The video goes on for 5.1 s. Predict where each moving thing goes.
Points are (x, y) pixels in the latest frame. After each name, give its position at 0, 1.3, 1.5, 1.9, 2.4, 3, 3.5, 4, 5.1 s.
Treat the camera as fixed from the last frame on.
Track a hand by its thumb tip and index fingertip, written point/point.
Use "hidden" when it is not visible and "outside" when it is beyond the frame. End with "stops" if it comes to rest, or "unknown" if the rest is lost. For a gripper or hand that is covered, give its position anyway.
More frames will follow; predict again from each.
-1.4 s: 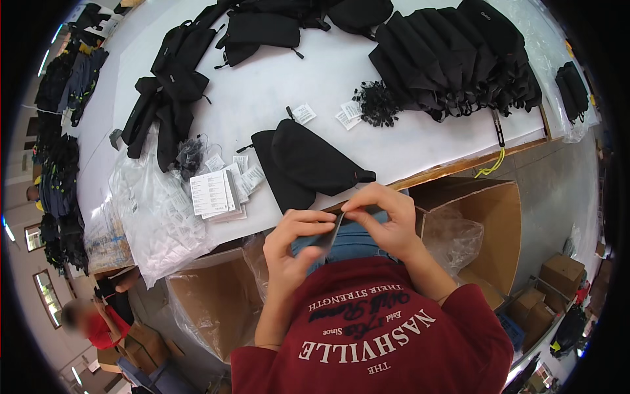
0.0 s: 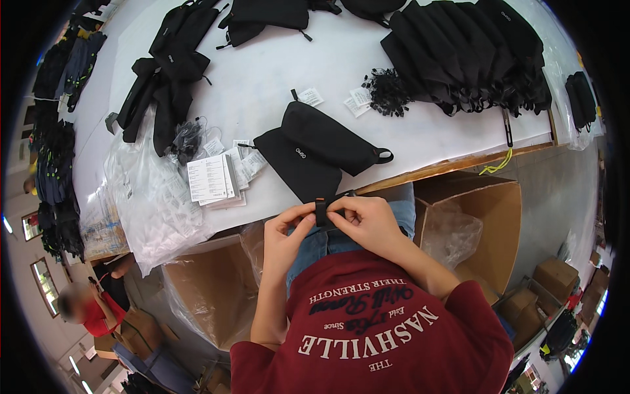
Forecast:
black zippered pouch: (298, 169) (298, 176) (296, 178) (296, 178) (296, 178) (296, 178) (296, 178) (296, 178) (311, 181)
black and white hang tag: (344, 197) (328, 226) (325, 232) (329, 212) (334, 209) (340, 204) (341, 213) (342, 222) hidden
thin black tag string: (325, 211) (318, 214) (313, 216) (332, 217) (336, 219) (336, 218) (327, 224) hidden hidden
left hand: (316, 216)/(317, 204) (317, 218)/(315, 216) (304, 221)/(305, 216) (317, 226)/(321, 223) (331, 223)/(331, 225) (336, 223)/(331, 223) (330, 230)/(324, 227) (343, 247)/(337, 244) (309, 195)/(318, 182)
right hand: (333, 217)/(334, 211) (323, 225)/(324, 218) (332, 220)/(333, 212) (346, 210)/(351, 206) (340, 217)/(348, 221) (339, 217)/(350, 221) (328, 228)/(344, 230) (325, 210)/(324, 205) (336, 182)/(328, 170)

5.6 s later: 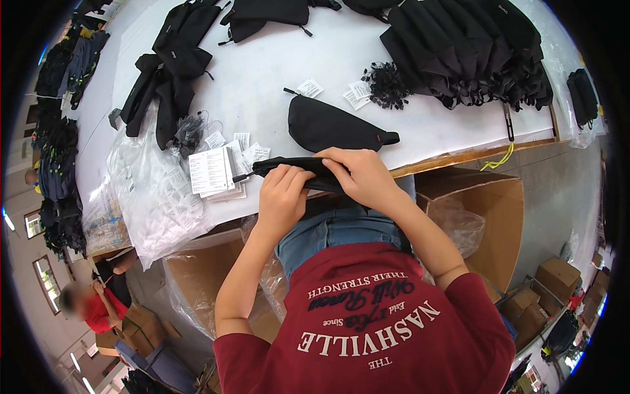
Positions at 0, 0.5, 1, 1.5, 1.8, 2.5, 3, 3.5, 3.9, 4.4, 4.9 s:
black zippered pouch: (307, 171) (303, 173) (312, 184) (314, 169) (313, 168) (312, 172) (321, 177) (314, 178) (300, 182) stops
black and white hang tag: hidden hidden hidden hidden hidden (409, 219) (400, 121) (397, 121) hidden hidden hidden
thin black tag string: hidden hidden hidden (360, 187) (377, 181) (384, 172) (390, 165) hidden hidden hidden hidden
left hand: (303, 188)/(310, 176) (296, 190)/(300, 178) (304, 204)/(306, 192) (323, 195)/(318, 156) (323, 196)/(319, 158) (325, 195)/(334, 176) (328, 198)/(326, 192) (307, 196)/(306, 184) (316, 198)/(296, 175) (270, 158)/(265, 156) (263, 151)/(254, 151)
right hand: (327, 161)/(320, 156) (317, 162)/(312, 157) (315, 156)/(310, 153) (358, 195)/(372, 170) (387, 189)/(394, 182) (407, 241)/(404, 224) (403, 119)/(393, 131) (400, 118)/(409, 145) (314, 189)/(333, 182) (330, 197)/(341, 184) (332, 186)/(346, 180)

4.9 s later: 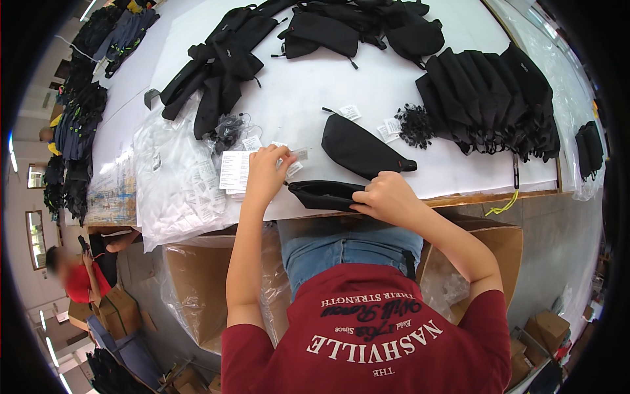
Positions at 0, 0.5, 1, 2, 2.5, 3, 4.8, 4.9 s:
black zippered pouch: (327, 195) (331, 184) (314, 184) (339, 192) (350, 201) (325, 183) (311, 179) (311, 179)
small white desiccant packet: (298, 155) (332, 177) hidden hidden hidden hidden hidden hidden
left hand: (296, 163)/(288, 162) (311, 179)/(292, 152) (310, 186)/(310, 174) (336, 195)/(333, 177) (347, 196)/(352, 189) (312, 167)/(325, 174) (297, 163)/(310, 173) (297, 162)/(311, 172)
right hand: (354, 207)/(368, 203) (356, 202)/(368, 197) (381, 179)/(368, 191) (375, 196)/(375, 177) (378, 183)/(384, 174) (349, 236)/(355, 227) (355, 228)/(353, 215) (353, 228)/(351, 215)

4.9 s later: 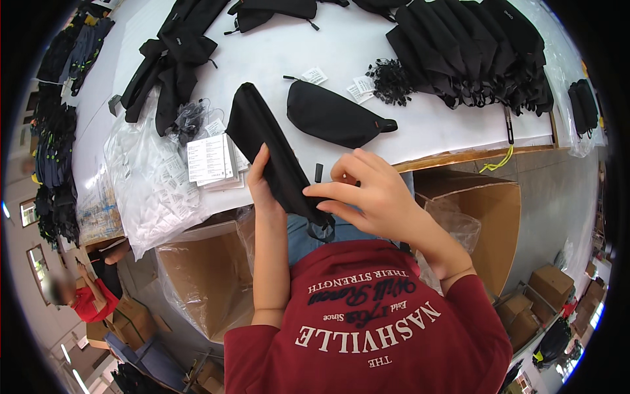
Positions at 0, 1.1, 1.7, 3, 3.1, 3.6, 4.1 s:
black zippered pouch: (275, 158) (277, 158) (306, 163) (329, 173) (334, 172) (347, 178) (526, 8)
left hand: (259, 141)/(276, 149) (266, 141)/(276, 154) (300, 158)/(310, 144) (289, 186)/(263, 143) (289, 190)/(282, 160) (269, 171)/(277, 159) (195, 160)/(181, 156)
right hand: (328, 206)/(322, 192) (322, 216)/(324, 211) (332, 169)/(335, 165) (361, 178)/(349, 156) (364, 183)/(361, 161) (394, 177)/(382, 162) (522, 26)/(523, 17)

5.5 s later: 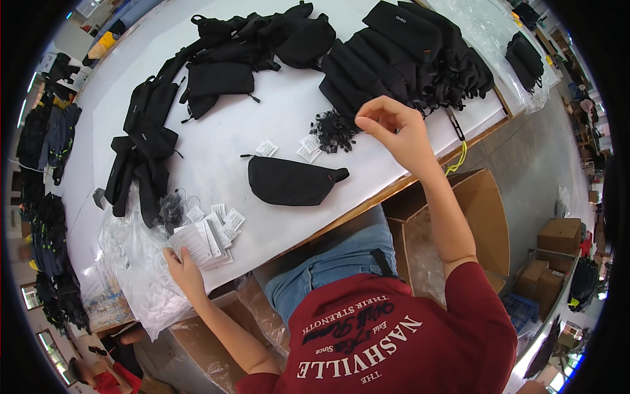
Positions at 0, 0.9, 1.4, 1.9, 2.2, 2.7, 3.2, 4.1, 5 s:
black zippered pouch: (292, 182) (292, 182) (292, 182) (292, 182) (292, 182) (292, 182) (292, 182) (283, 197) (266, 217)
black and white hang tag: (189, 244) (264, 234) (304, 235) (309, 237) (311, 239) (323, 257) (336, 255) (372, 199) (308, 241)
thin black tag string: hidden (363, 152) (334, 219) (330, 224) (328, 224) (330, 242) (338, 235) (344, 214) (296, 250)
left hand: (183, 248)/(177, 251) (280, 234)/(265, 223) (312, 230)/(307, 222) (312, 235)/(309, 224) (312, 238)/(310, 227) (323, 243)/(323, 244) (334, 234)/(332, 235) (329, 218)/(324, 212) (274, 256)/(272, 254)
right hand: (360, 123)/(363, 120) (359, 159)/(362, 153) (327, 223)/(330, 218) (328, 227)/(329, 222) (325, 228)/(328, 221) (335, 246)/(338, 240) (342, 238)/(346, 233) (355, 213)/(356, 214) (317, 242)/(316, 234)

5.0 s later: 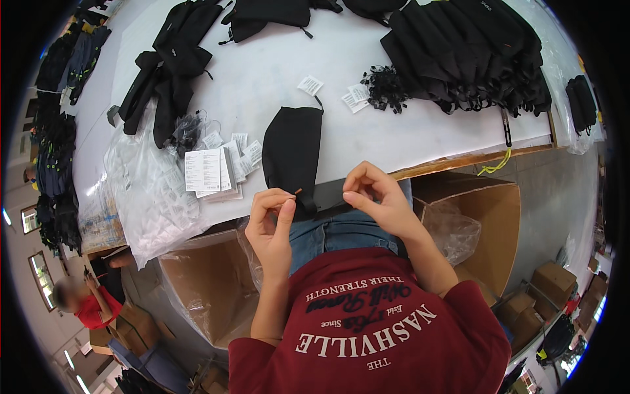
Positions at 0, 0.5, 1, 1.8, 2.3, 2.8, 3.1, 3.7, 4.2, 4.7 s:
black zippered pouch: (292, 155) (292, 155) (292, 155) (292, 155) (313, 157) (319, 176) (319, 175) stops
black and white hang tag: (332, 195) (347, 216) (347, 221) (352, 223) (369, 223) (388, 220) (387, 218) hidden hidden hidden
thin black tag string: (317, 202) (336, 204) (334, 203) hidden hidden hidden hidden hidden hidden hidden
left hand: (292, 202)/(290, 199) (324, 209)/(325, 206) unknown
right hand: (343, 198)/(344, 190) (345, 199)/(348, 196) (341, 196)/(339, 197) (348, 183)/(344, 193) (333, 177)/(338, 182) (346, 177)/(354, 173) (343, 177)/(352, 172) (336, 168)/(342, 162) (329, 161)/(334, 156) (368, 158)/(378, 135)

